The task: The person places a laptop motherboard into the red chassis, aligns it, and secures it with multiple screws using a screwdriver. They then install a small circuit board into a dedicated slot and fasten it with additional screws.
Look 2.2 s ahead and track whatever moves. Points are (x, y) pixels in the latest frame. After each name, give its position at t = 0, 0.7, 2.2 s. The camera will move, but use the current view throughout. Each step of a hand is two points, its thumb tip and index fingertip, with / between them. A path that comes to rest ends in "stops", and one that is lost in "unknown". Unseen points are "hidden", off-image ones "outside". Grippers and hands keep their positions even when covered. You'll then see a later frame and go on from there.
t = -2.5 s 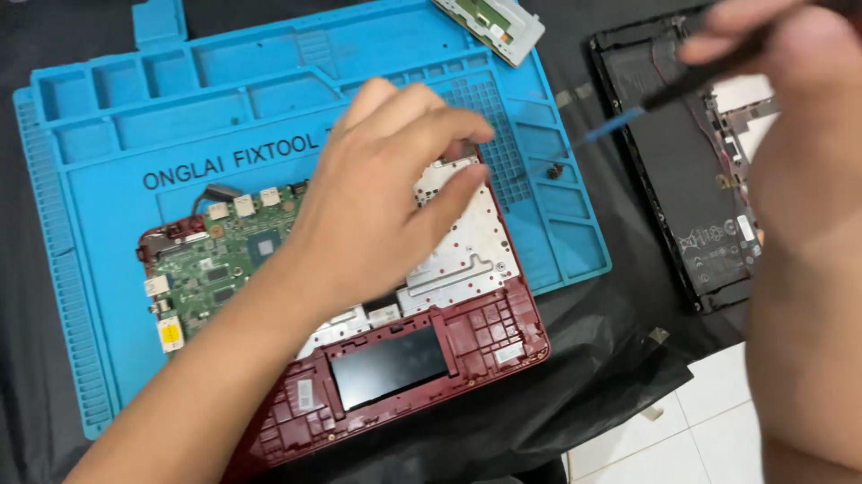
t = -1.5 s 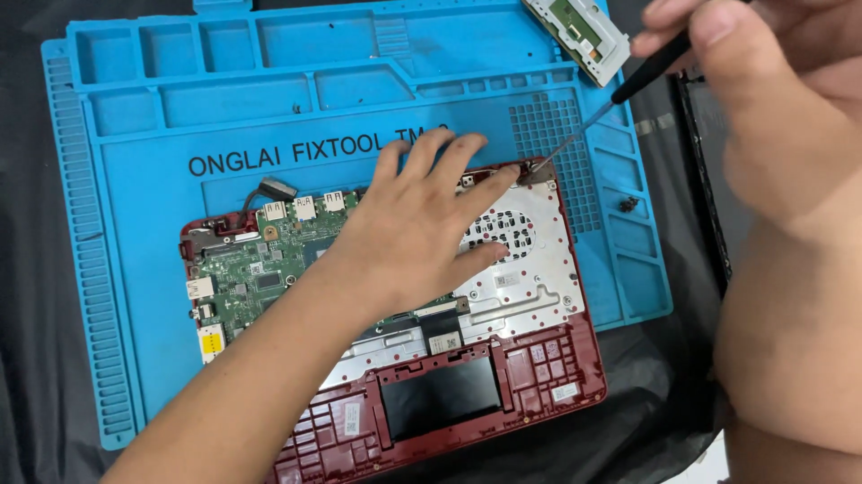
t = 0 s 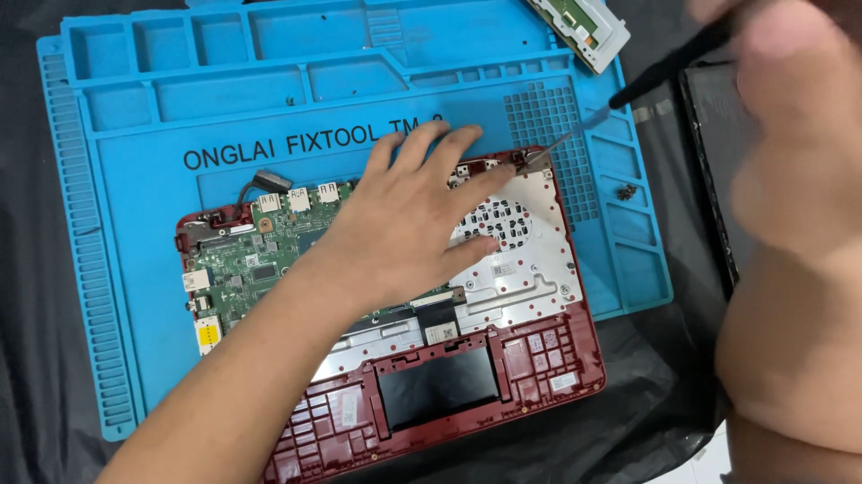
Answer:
black and blue screwdriver: (630, 93) (602, 94) (594, 89)
left hand: (489, 247)/(503, 175) (441, 158)/(455, 134) (350, 233)/(355, 176)
right hand: (730, 52)/(709, 31) (717, 44)/(691, 67) (715, 23)/(643, 45)

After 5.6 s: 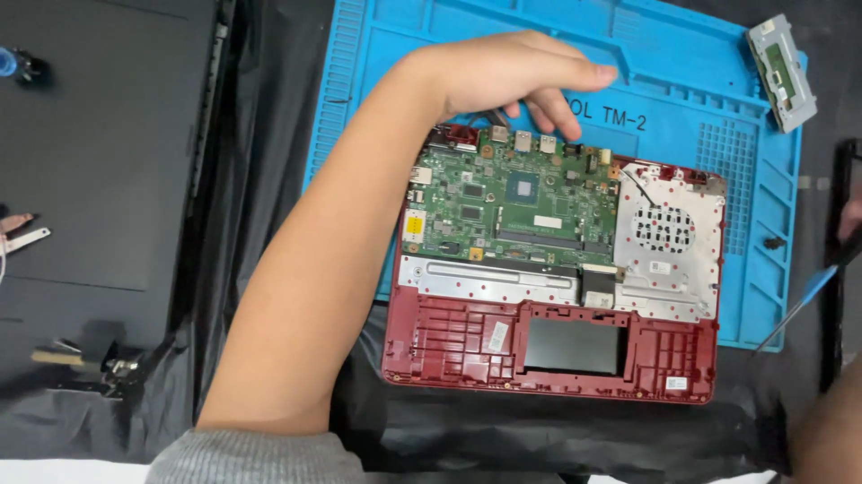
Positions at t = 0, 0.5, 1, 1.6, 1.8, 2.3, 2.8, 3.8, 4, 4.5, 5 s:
black and blue screwdriver: hidden (786, 328) (719, 304) stops
silver touchpad with green circuit board: (781, 73) (781, 73) (781, 73) (781, 73) (781, 73) (781, 73) (781, 73) (649, 177) (580, 254) (542, 292) (544, 288)
left hand: (603, 78)/(590, 89) (601, 104)/(611, 72) (549, 156)/(615, 71) (584, 101)/(579, 83) (581, 78)/(588, 46) (613, 97)/(606, 41) (790, 3)/outside (619, 203)/(733, 116) (552, 294)/(629, 208) (529, 331)/(557, 247) (528, 311)/(545, 264)

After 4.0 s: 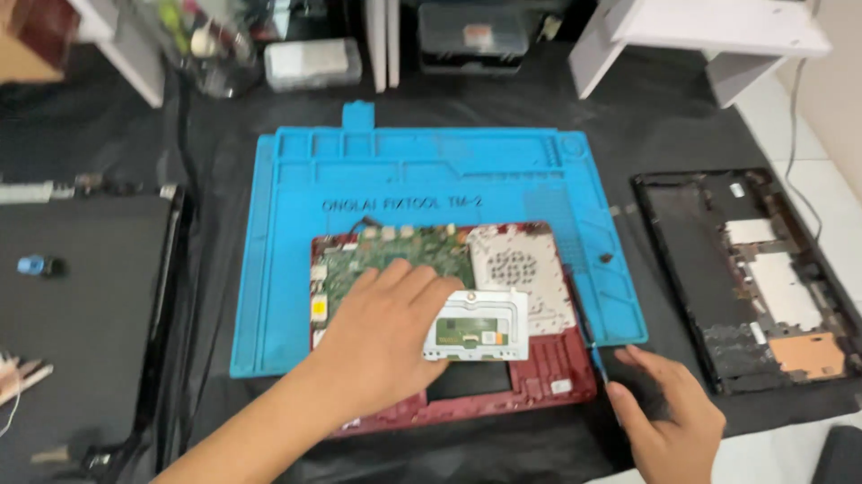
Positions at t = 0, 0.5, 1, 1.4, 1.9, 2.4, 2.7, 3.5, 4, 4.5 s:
silver touchpad with green circuit board: (471, 328) (472, 368) (477, 365) (474, 329) (511, 340) (508, 335) (480, 356) (486, 368) (499, 385) (530, 453)
left hand: (441, 362)/(456, 287) (450, 400)/(442, 328) (444, 384)/(445, 344) (452, 377)/(436, 364) (463, 409)/(459, 369) (453, 404)/(443, 353) (447, 394)/(442, 330) (445, 386)/(441, 346) (449, 402)/(451, 385) (446, 443)/(451, 397)
right hand: (614, 381)/(632, 348) (479, 396)/(494, 334) (502, 379)/(517, 342) (501, 376)/(506, 322) (526, 333)/(519, 310) (527, 329)/(515, 311) (500, 343)/(486, 326) (502, 356)/(493, 335) (536, 439)/(512, 395) (569, 475)/(542, 447)

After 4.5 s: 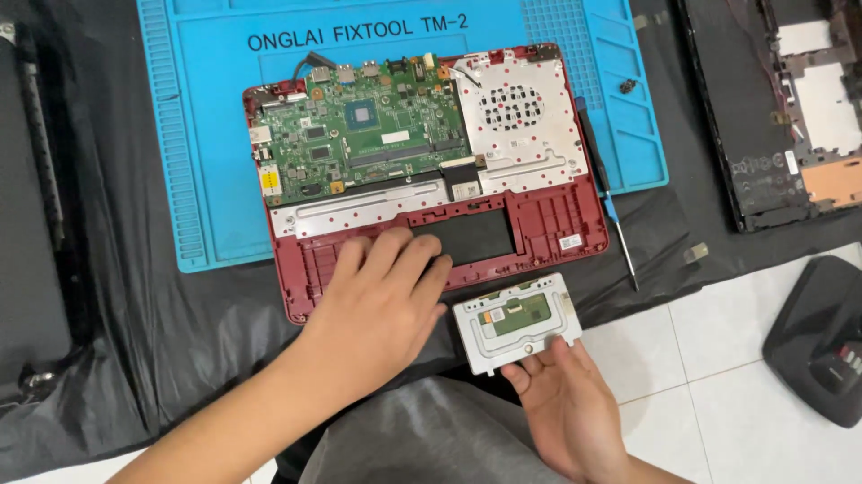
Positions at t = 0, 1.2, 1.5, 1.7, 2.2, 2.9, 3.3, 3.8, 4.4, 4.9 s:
red laptop chassis with motherboard: (423, 175) (432, 176) (433, 176) (439, 177) (438, 178) (440, 178) (442, 179) (439, 181) (438, 185) (450, 191)
silver touchpad with green circuit board: (517, 320) (478, 226) (480, 225) (486, 227) (487, 228) (484, 234) (484, 236) (481, 237) (481, 241) (490, 257)
left hand: (434, 313)/(439, 263) (441, 305)/(451, 259) (432, 302)/(443, 256) (421, 291)/(430, 245) (421, 290)/(431, 246) (425, 280)/(432, 243) (424, 278)/(432, 244) (423, 275)/(430, 242) (434, 294)/(444, 254) (458, 411)/(426, 327)
right hand: (563, 338)/(535, 313) (600, 241)/(495, 202) (606, 228)/(511, 181) (611, 232)/(517, 181) (609, 226)/(529, 169) (608, 255)/(489, 205) (617, 255)/(494, 197) (601, 231)/(510, 185) (589, 247)/(509, 207) (585, 282)/(533, 260)

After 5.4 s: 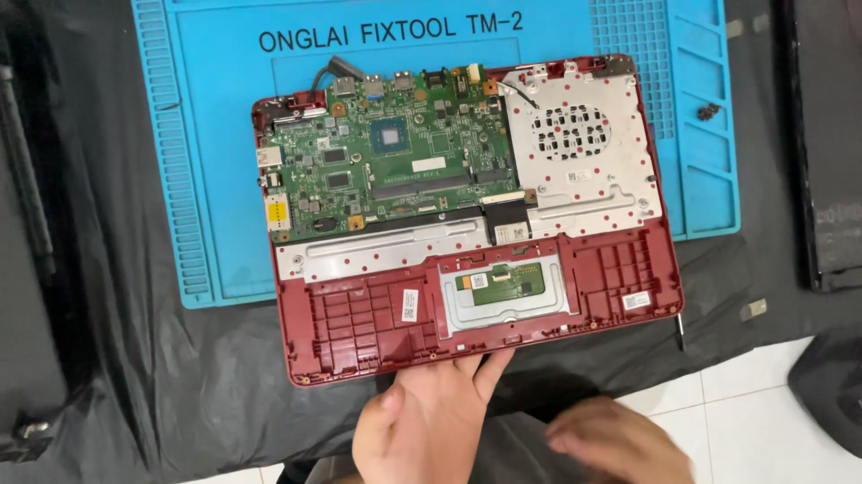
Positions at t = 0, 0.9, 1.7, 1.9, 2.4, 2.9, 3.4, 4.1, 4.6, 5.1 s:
black and blue screwdriver: (680, 332) (680, 332) (680, 332) (680, 332) (680, 332) (680, 332) (720, 223) (741, 171) (728, 178) (726, 165)
red laptop chassis with motherboard: (463, 215) (459, 194) stops
silver touchpad with green circuit board: (504, 290) (498, 270) stops
left hand: (387, 394)/(432, 284) outside/(501, 437) (458, 338)/(463, 256) (464, 344)/(464, 263) (472, 360)/(475, 264) (461, 321)/(487, 257) (480, 309)/(520, 233) (718, 64)/(720, 70) (723, 67)/(720, 68) (655, 113)/(650, 95)
right hand: (592, 458)/(584, 408) (536, 352)/(522, 294) (512, 329)/(530, 254) (505, 331)/(520, 260) (525, 344)/(552, 267) (671, 254)/(686, 218) (696, 277)/(707, 218) (698, 229)/(708, 191) (687, 230)/(705, 188) (681, 223)/(700, 184)

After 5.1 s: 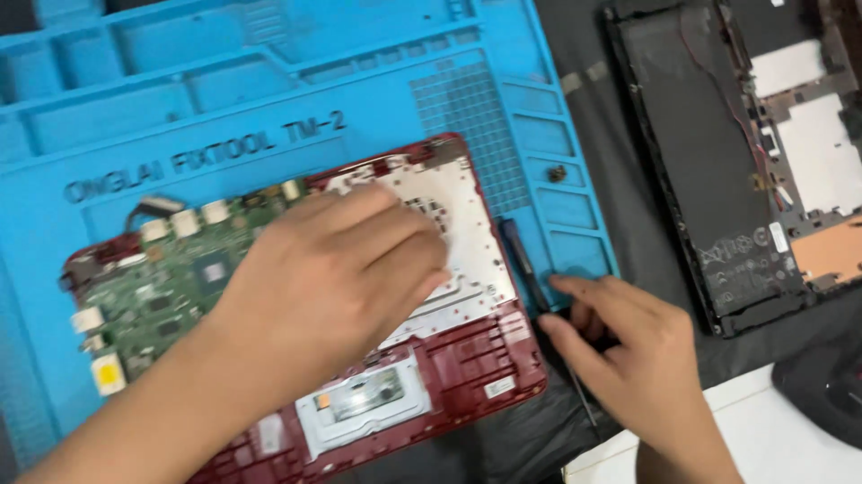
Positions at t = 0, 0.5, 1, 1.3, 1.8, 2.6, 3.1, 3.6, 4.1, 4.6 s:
black and blue screwdriver: (540, 298) (553, 298) (654, 214) (533, 266) (512, 266) (524, 249) (508, 251) (486, 351) (437, 354) (428, 370)
tiny screw: hidden hidden hidden hidden (291, 352) (293, 349) (334, 334) hidden hidden hidden
left hand: (434, 278)/(418, 267) (313, 366)/(296, 361) (284, 375)/(246, 371) (298, 374)/(241, 378) (308, 357)/(242, 379) (311, 356)/(242, 381) (318, 397)/(253, 387) (324, 348)/(290, 347) (327, 350)/(296, 346) (328, 348)/(302, 342)
right hand: (544, 325)/(555, 283) (552, 311)/(553, 237) (689, 234)/(686, 227) (554, 278)/(581, 260) (531, 264)/(567, 220) (554, 258)/(571, 220) (529, 274)/(552, 249) (496, 367)/(523, 346) (438, 363)/(474, 358) (445, 393)/(443, 354)

